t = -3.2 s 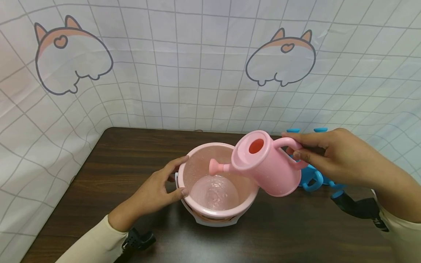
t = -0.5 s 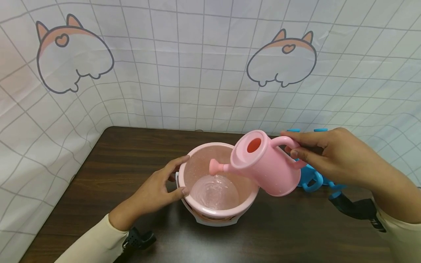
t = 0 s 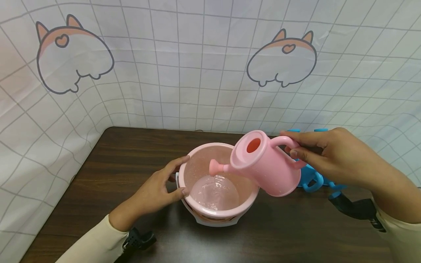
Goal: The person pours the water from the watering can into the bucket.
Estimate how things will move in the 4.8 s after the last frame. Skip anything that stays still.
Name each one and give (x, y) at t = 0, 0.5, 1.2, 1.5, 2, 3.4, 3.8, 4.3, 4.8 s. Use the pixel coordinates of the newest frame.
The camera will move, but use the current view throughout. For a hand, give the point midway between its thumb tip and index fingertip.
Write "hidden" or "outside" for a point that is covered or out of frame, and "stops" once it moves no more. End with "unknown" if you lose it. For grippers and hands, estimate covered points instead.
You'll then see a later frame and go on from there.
right hand: (284, 148) (283, 146) (282, 146) (281, 145) (280, 145) (277, 145) (276, 146) (274, 147) (271, 145)

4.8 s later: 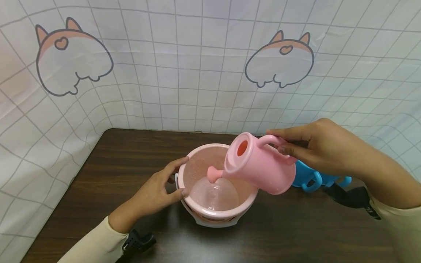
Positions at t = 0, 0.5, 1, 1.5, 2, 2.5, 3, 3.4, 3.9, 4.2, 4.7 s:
pink watering can: (261, 164) (259, 164) (259, 164) (259, 164) (258, 164) (255, 165) (252, 164) (251, 165) (251, 164) (253, 163) (259, 162)
right hand: (270, 145) (267, 145) (264, 143) (262, 143) (255, 142) (247, 144) (241, 144) (239, 144) (240, 144) (244, 144) (262, 144)

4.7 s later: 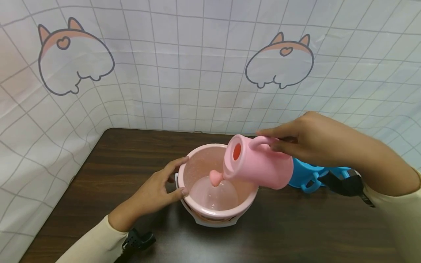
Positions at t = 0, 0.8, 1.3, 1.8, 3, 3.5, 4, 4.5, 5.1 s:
pink watering can: (259, 162) (269, 164) (278, 165) (280, 169) (274, 163) stops
right hand: (262, 144) (289, 153) (304, 161) (304, 176) (283, 174) (279, 175) (276, 178) (287, 176) (319, 174)

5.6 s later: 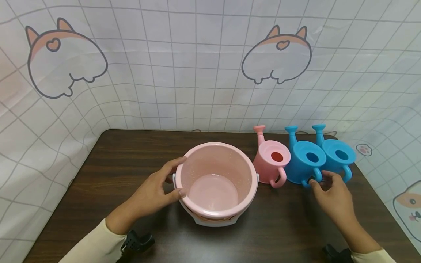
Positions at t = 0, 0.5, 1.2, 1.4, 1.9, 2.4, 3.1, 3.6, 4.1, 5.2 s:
blue watering can: (306, 162) (305, 162) (306, 162) (307, 160) (314, 153) (324, 145) (316, 148) (304, 151) (294, 158) (281, 162)
right hand: (313, 175) (307, 180) (310, 175) (312, 174) (322, 167) (339, 160) (338, 158) (330, 158) (323, 160) (311, 156)

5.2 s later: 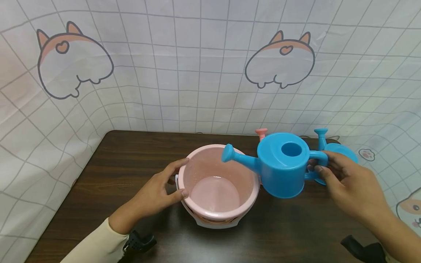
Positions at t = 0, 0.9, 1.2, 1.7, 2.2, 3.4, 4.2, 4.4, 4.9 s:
blue watering can: (284, 165) (276, 164) (275, 164) (273, 164) (272, 163) stops
right hand: (313, 160) (305, 155) (301, 153) (297, 153) (294, 150) stops

